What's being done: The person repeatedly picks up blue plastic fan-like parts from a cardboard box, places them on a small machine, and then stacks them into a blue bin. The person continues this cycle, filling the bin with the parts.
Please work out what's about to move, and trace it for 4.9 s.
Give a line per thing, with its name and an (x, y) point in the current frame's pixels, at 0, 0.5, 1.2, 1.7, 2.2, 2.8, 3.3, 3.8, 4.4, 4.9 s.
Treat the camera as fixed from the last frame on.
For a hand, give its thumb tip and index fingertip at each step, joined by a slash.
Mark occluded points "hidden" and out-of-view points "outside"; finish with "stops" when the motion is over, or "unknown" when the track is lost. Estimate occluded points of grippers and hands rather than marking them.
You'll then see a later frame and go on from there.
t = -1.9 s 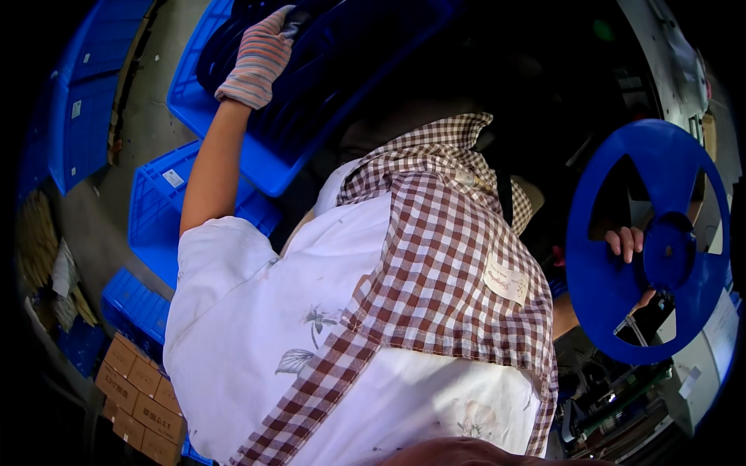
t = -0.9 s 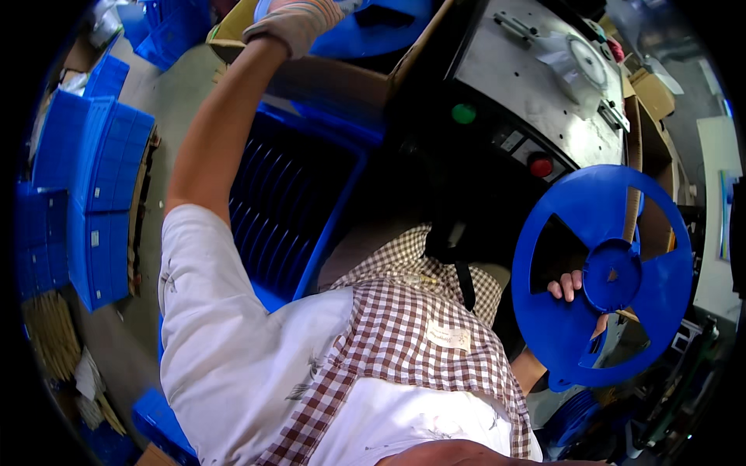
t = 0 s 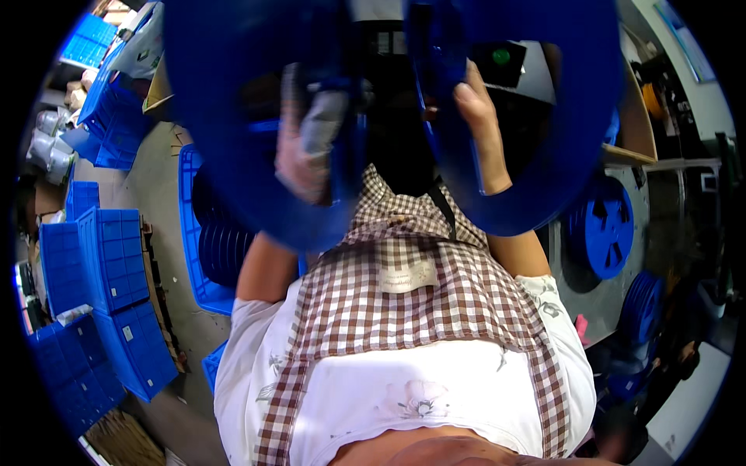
blue plastic reel half with hub: (495, 87) (459, 101) (488, 93) (508, 83) (513, 76) outside outside outside stops
blue plastic reel half: (274, 87) (361, 72) (391, 83) (428, 87) (443, 83) (437, 25) outside outside stops
left hand: (304, 108)/(291, 72) (404, 112)/(400, 71) (402, 109)/(409, 86) (435, 116)/(403, 47) (437, 113)/(405, 47) (296, 29)/(307, 15) outside (315, 35)/(274, 11) (293, 114)/(277, 92) (275, 239)/(268, 222)
right hand: (457, 92)/(447, 47) (458, 108)/(462, 53) (447, 105)/(452, 58) (453, 106)/(457, 56) (447, 107)/(452, 57) (473, 11)/outside outside (559, 37)/(585, 17) (541, 45)/(559, 28) outside

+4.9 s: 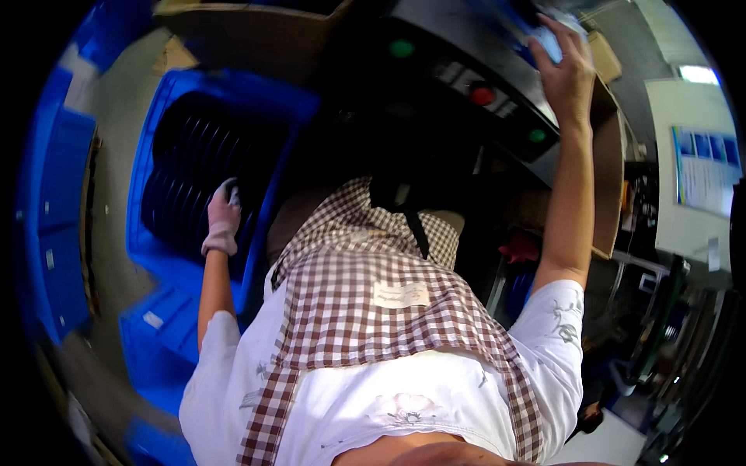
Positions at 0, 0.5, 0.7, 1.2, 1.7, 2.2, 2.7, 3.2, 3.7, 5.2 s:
blue plastic reel half with hub: (542, 23) outside outside (511, 56) (248, 188) (254, 192) hidden hidden hidden hidden
blue plastic reel half: (525, 35) (519, 13) (550, 15) (473, 113) (267, 201) (267, 199) hidden hidden hidden hidden
blue plastic reel half: outside outside outside outside outside outside outside outside hidden (528, 181)
blue plastic reel half with hub: (605, 205) (605, 205) (605, 205) (605, 205) (605, 205) (605, 205) (605, 205) (605, 205) (559, 166) (481, 168)
left hand: (235, 194)/(236, 174) (240, 213)/(241, 196) (271, 196)/(275, 179) (252, 172)/(262, 164) (252, 176)/(258, 172) (228, 182)/(230, 176) (233, 14)/outside outside (68, 81)/(82, 72) (491, 212)/(512, 131)
right hand: (539, 40)/(548, 18) (544, 32)/(546, 22) (571, 37)/(574, 29) (554, 179)/(549, 150) (274, 154)/(265, 151) (282, 155)/(270, 153) (395, 170)/(388, 159) (562, 214)/(564, 201) (537, 160)/(545, 164) (503, 243)/(502, 185)

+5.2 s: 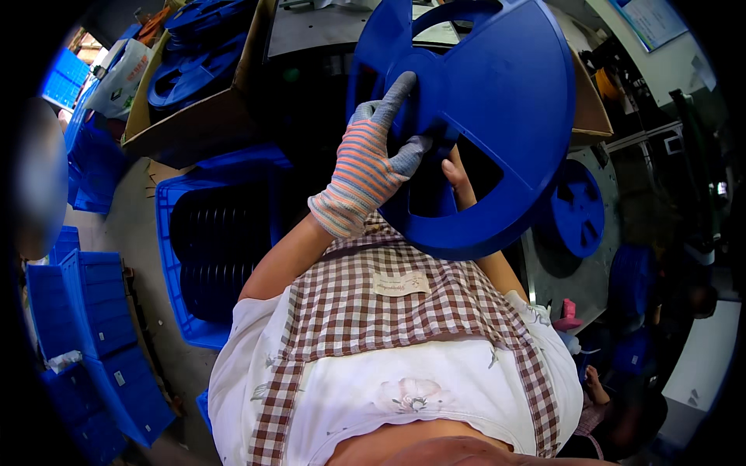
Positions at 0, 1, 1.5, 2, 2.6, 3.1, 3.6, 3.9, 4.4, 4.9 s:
blue plastic reel half: (455, 111) (342, 108) (399, 107) (439, 102) (378, 27) (368, 7) (376, 5) stops
blue plastic reel half with hub: (402, 116) (417, 124) (467, 106) (507, 95) outside outside outside stops
left hand: (423, 142)/(405, 81) (395, 134)/(370, 89) (407, 126)/(382, 75) (417, 125)/(389, 73) (291, 24)/(306, 17) (300, 17)/(308, 2) (277, 68)/(253, 50) (291, 90)/(270, 69) (264, 211)/(260, 198) (281, 287)/(273, 277)
right hand: (450, 163)/(442, 125) (419, 128)/(427, 79) (420, 126)/(423, 82) (419, 120)/(424, 87) (404, 14)/outside outside (458, 33)/(477, 5) (454, 76)/(472, 58) (459, 71)/(468, 62) (449, 3)/outside

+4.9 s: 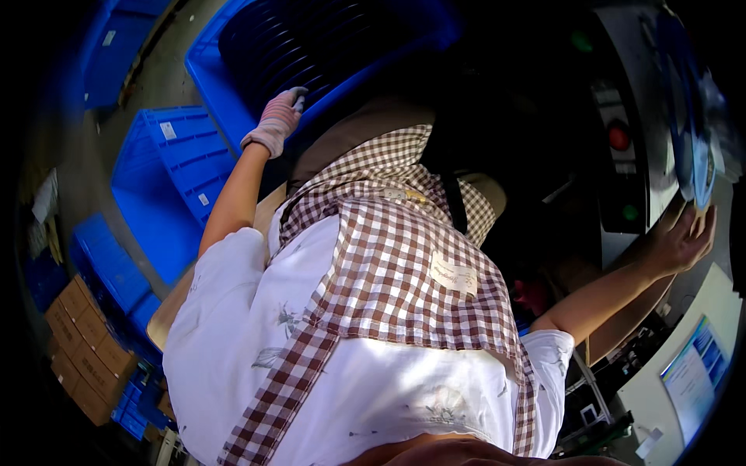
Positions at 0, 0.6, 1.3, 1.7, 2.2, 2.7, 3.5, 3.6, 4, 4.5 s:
blue plastic reel half: (674, 111) (689, 104) (362, 60) (358, 68) (363, 80) (371, 77) (373, 75) (370, 76) (376, 74) (381, 73)
blue plastic reel half with hub: (694, 111) (697, 99) (353, 21) (338, 35) (354, 64) (363, 62) (366, 60) (362, 62) (364, 55) (368, 52)
left hand: (301, 103)/(305, 88) (396, 63)/(398, 56) (391, 31)/(404, 46) (407, 30)/(413, 45) (334, 26)/(342, 29) (334, 84)/(337, 77) (341, 87)/(342, 79) (331, 91)/(332, 84) (331, 89)/(329, 95) (330, 100)/(330, 89)
right hand: (692, 203)/(710, 206) (705, 160)/(709, 151) (481, 38)/(469, 10) (415, 36)/(404, 26) (404, 49)/(399, 42) (406, 59)/(401, 54) (394, 45)/(394, 47) (394, 46)/(394, 49) (414, 18)/(405, 16) (422, 10)/(407, 8)

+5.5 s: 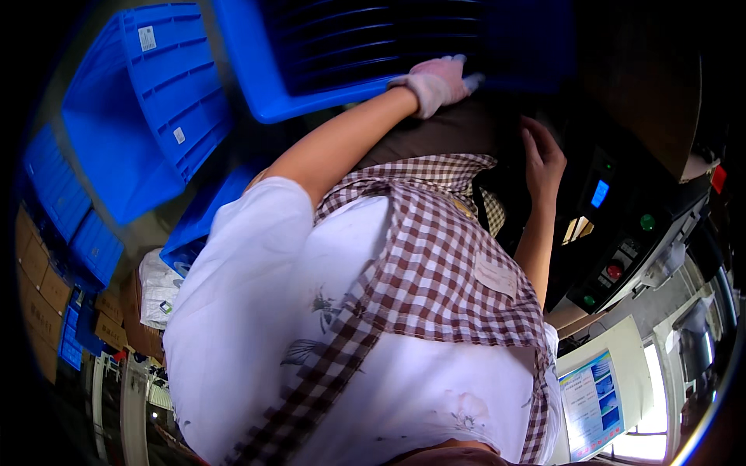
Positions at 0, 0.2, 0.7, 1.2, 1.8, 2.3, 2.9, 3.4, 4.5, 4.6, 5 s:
left hand: (478, 75)/(462, 59) (466, 57)/(457, 51) (324, 73)/(329, 64) (325, 75)/(331, 60) (354, 58)/(353, 72) (325, 67)/(338, 60) (372, 59)/(370, 60) (366, 58)/(372, 53) (323, 59)/(329, 45) (337, 63)/(334, 52) (316, 67)/(313, 66)
right hand: (524, 130)/(525, 119) (518, 134)/(520, 121) (512, 138)/(512, 126) (512, 145)/(513, 133) (510, 144)/(510, 132) unknown

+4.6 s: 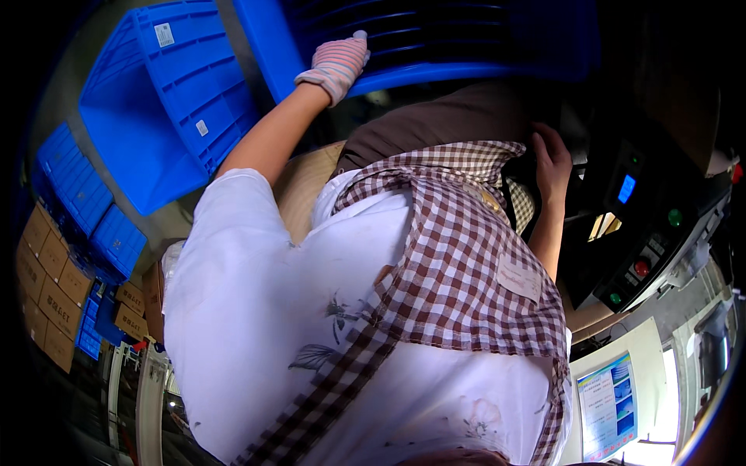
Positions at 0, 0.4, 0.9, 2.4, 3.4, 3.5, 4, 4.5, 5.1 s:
left hand: (361, 53)/(358, 42) (340, 57)/(337, 57) (311, 70)/(310, 70) (302, 42)/(301, 34) (330, 75)/(329, 72) (323, 58)/(322, 54) (360, 55)/(364, 39) outside outside
right hand: (536, 135)/(535, 124) (536, 134)/(535, 124) (535, 137)/(535, 129) (540, 133)/(540, 127) (544, 132)/(544, 125) (543, 134)/(543, 126) (541, 136)/(542, 126) (541, 139)/(542, 130) (539, 147)/(543, 140)

